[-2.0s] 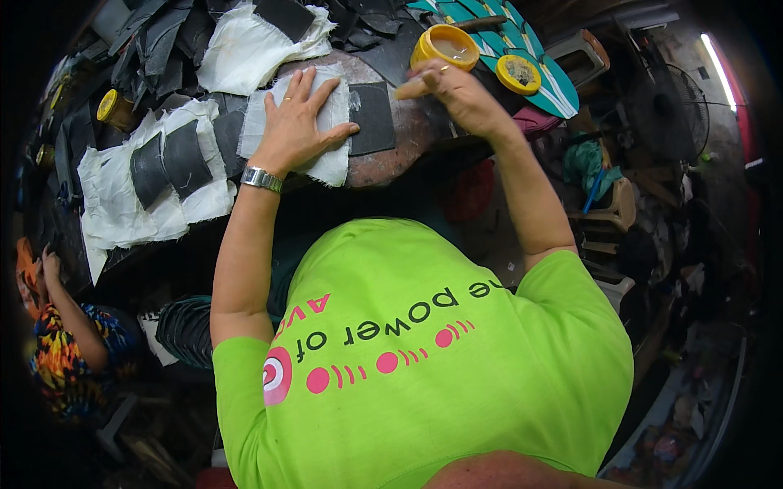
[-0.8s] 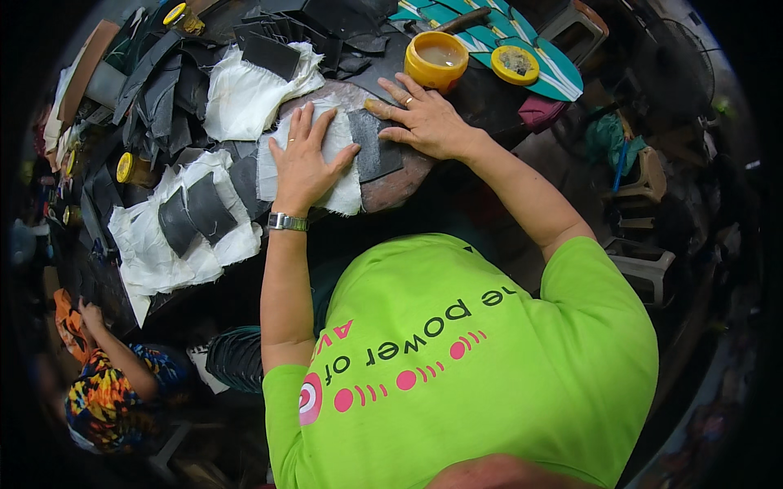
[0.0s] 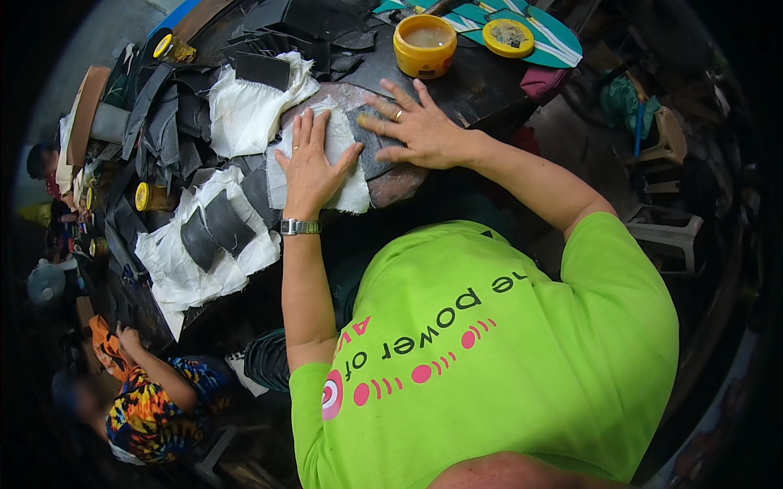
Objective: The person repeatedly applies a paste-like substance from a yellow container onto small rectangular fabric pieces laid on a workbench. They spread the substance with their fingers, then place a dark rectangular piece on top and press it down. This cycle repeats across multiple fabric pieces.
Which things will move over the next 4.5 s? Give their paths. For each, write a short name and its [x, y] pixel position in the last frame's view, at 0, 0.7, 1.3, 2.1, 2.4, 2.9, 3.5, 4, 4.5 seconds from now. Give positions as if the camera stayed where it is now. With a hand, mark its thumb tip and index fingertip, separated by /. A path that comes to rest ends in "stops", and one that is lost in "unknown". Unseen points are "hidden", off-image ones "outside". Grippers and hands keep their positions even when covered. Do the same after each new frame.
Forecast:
white fabric piece with dark rectangle: [336, 156] [339, 155] [342, 150] [339, 150] [342, 149] [341, 148] [160, 290] [179, 271] [179, 271]
white fabric piece with dark rectangle: [257, 98] [257, 98] [257, 98] [257, 98] [257, 98] [257, 98] [257, 98] [257, 98] [241, 95]
left hand: [358, 147]/[324, 113] [352, 137]/[324, 113] [324, 112]/[324, 96] [325, 116]/[318, 94] [326, 107]/[319, 89] [329, 103]/[319, 93] [135, 259]/[133, 252] [129, 209]/[125, 204] [315, 124]/[278, 106]
right hand: [380, 150]/[363, 121] [397, 110]/[395, 94] [427, 29]/[457, 28] [362, 120]/[346, 117] [383, 188]/[357, 160] [386, 123]/[371, 72] [177, 241]/[147, 209] [252, 95]/[225, 55] [259, 54]/[235, 14]

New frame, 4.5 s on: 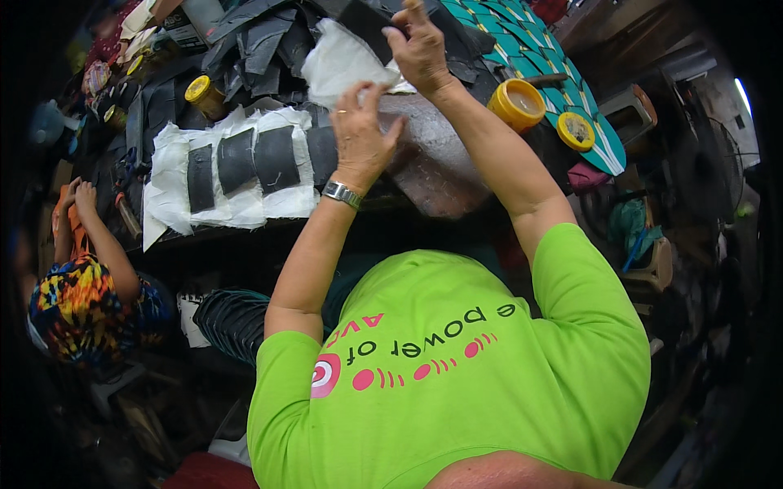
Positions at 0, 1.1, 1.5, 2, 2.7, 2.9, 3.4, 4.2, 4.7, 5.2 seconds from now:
white fabric piece with dark rectangle: [355, 55] [386, 152] [405, 152] [409, 146] [412, 148] [405, 147] [405, 152] stops
left hand: [403, 118]/[386, 85] [436, 159]/[428, 134] [434, 168]/[422, 121] [431, 174]/[422, 106] [428, 175]/[420, 103] [424, 169]/[416, 101] [411, 127]/[415, 109] [413, 154]/[421, 119] [417, 147]/[422, 121] [417, 154]/[423, 120]
right hand: [392, 33]/outside [418, 111]/[420, 66] [424, 96]/[427, 57] [501, 76]/[502, 56] [458, 131]/[437, 125] [428, 149]/[422, 118] [434, 187]/[416, 155] [448, 175]/[432, 143] [505, 136]/[487, 130] [516, 115]/[522, 125]

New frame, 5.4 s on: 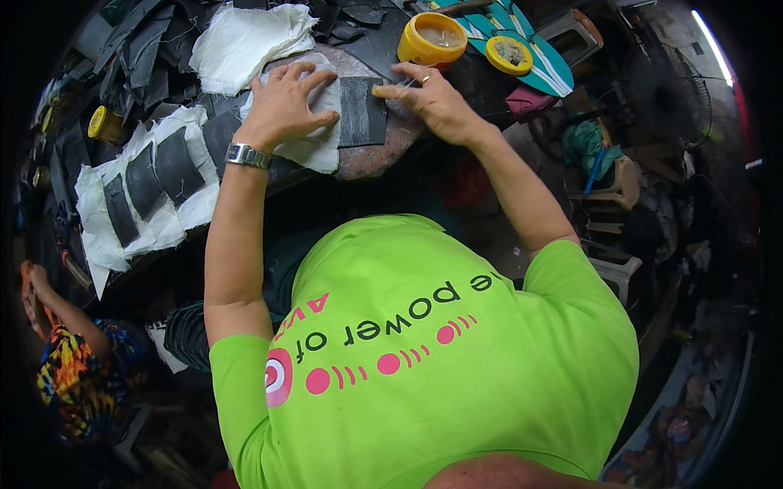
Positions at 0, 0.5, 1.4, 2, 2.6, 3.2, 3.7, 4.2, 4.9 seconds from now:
white fabric piece with dark rectangle: [323, 115] [322, 114] [322, 116] [322, 113] [317, 98] [323, 97] [112, 215] [109, 204] [95, 209]
left hand: [328, 116]/[330, 76] [326, 120]/[327, 74] [309, 92]/[312, 54] [312, 56]/[302, 52] [305, 46]/[298, 41] [308, 56]/[308, 42] [65, 187]/[65, 176] [70, 177]/[67, 171] [288, 81]/[285, 63]
right hand: [396, 95]/[381, 92] [382, 153]/[362, 114] [333, 101]/[324, 62] [442, 22]/[452, 24] [333, 147]/[315, 118] [374, 80]/[382, 14] [141, 186]/[105, 147] [130, 194]/[103, 154] outside

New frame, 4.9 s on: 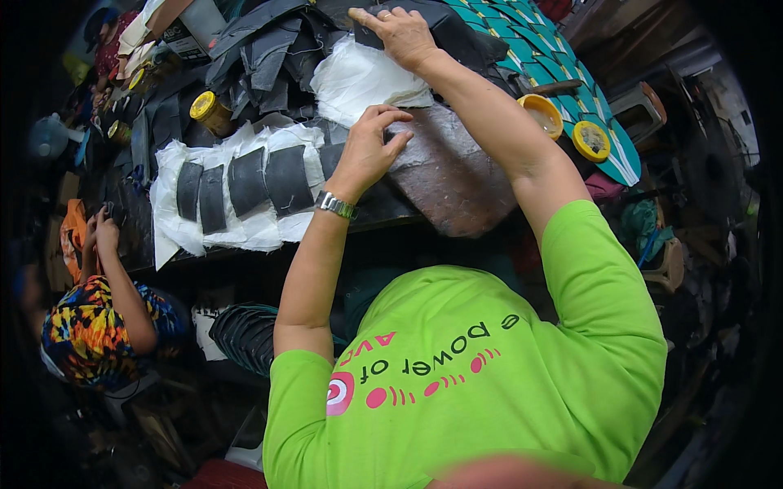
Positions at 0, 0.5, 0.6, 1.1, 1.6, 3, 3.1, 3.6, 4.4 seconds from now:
white fabric piece with dark rectangle: [367, 73] [361, 70] [361, 74] [310, 84] [282, 70] [397, 117] [401, 151] [409, 161] [409, 164]
white fabric piece with dark rectangle: hidden hidden hidden [388, 82] [371, 83] [383, 89] stops
left hand: [408, 133]/[406, 114] [383, 64]/[360, 50] [364, 62]/[363, 62] [303, 53]/[310, 53] [216, 98]/[224, 96] [406, 157]/[411, 143] [469, 193]/[461, 156] [429, 169]/[418, 122] [406, 137]/[405, 119]
right hand: [380, 31]/[356, 8] [365, 45]/outside [374, 49]/[374, 5] [386, 35]/[409, 4] [394, 62]/[415, 3] [540, 125]/[547, 95] [534, 112]/[538, 102] [513, 158]/[514, 165] [431, 161]/[415, 138]

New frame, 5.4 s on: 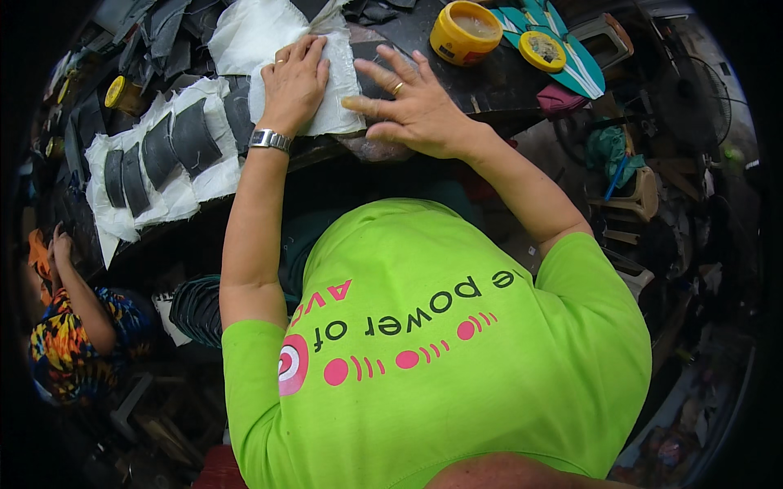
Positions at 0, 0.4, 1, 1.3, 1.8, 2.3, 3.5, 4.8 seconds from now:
white fabric piece with dark rectangle: [330, 88] [333, 87] [335, 89] [336, 89] [337, 91] [335, 89] [336, 89] [327, 105]
left hand: [323, 63]/[323, 38] [325, 66]/[320, 40] [328, 69]/[322, 41] [328, 69]/[325, 42] [328, 70]/[324, 42] [337, 74]/[324, 43] [338, 73]/[323, 42] [344, 76]/[329, 53]
right hand: [371, 146]/[349, 113] [440, 76]/[420, 80] [450, 67]/[459, 74] [366, 78]/[354, 46] [395, 118]/[369, 102] [380, 76]/[367, 42] [430, 106]/[403, 98] [275, 56]/[223, 30]

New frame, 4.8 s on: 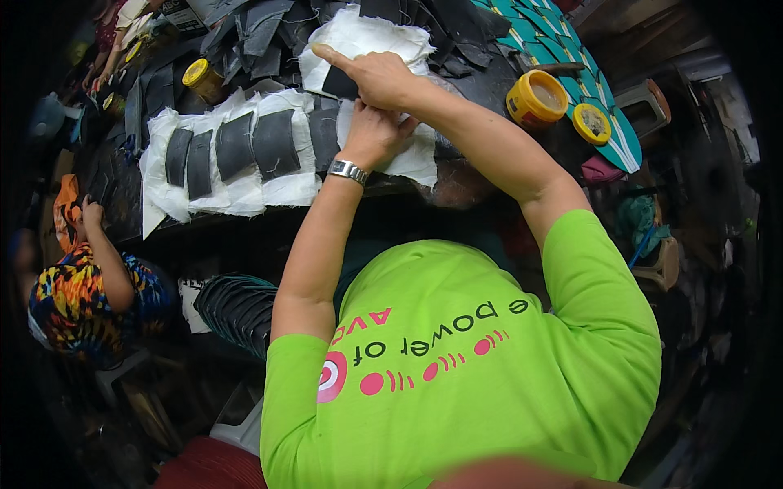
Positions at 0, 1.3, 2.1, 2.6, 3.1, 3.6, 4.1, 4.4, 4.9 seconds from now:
white fabric piece with dark rectangle: [398, 144] [406, 128] [272, 173] [277, 143] stops
white fabric piece with dark rectangle: [357, 55] [366, 47] [388, 57] [360, 53] [358, 51] [370, 59] [347, 73] [333, 83] [345, 127]
left hand: [418, 121]/[406, 95] [393, 85]/[382, 70] [217, 126]/[211, 79] [252, 83]/[252, 68] [331, 46]/[324, 29] [390, 104]/[394, 70] [310, 70]/[307, 61] [289, 80]/[286, 71] [310, 102]/[316, 95]
right hand: [359, 86]/[316, 48] [440, 57]/[462, 3] [364, 137]/[317, 46] [359, 89]/[358, 35] [354, 2]/outside [444, 51]/[459, 1] [412, 126]/[417, 80] [424, 126]/[419, 81] [406, 138]/[425, 90]

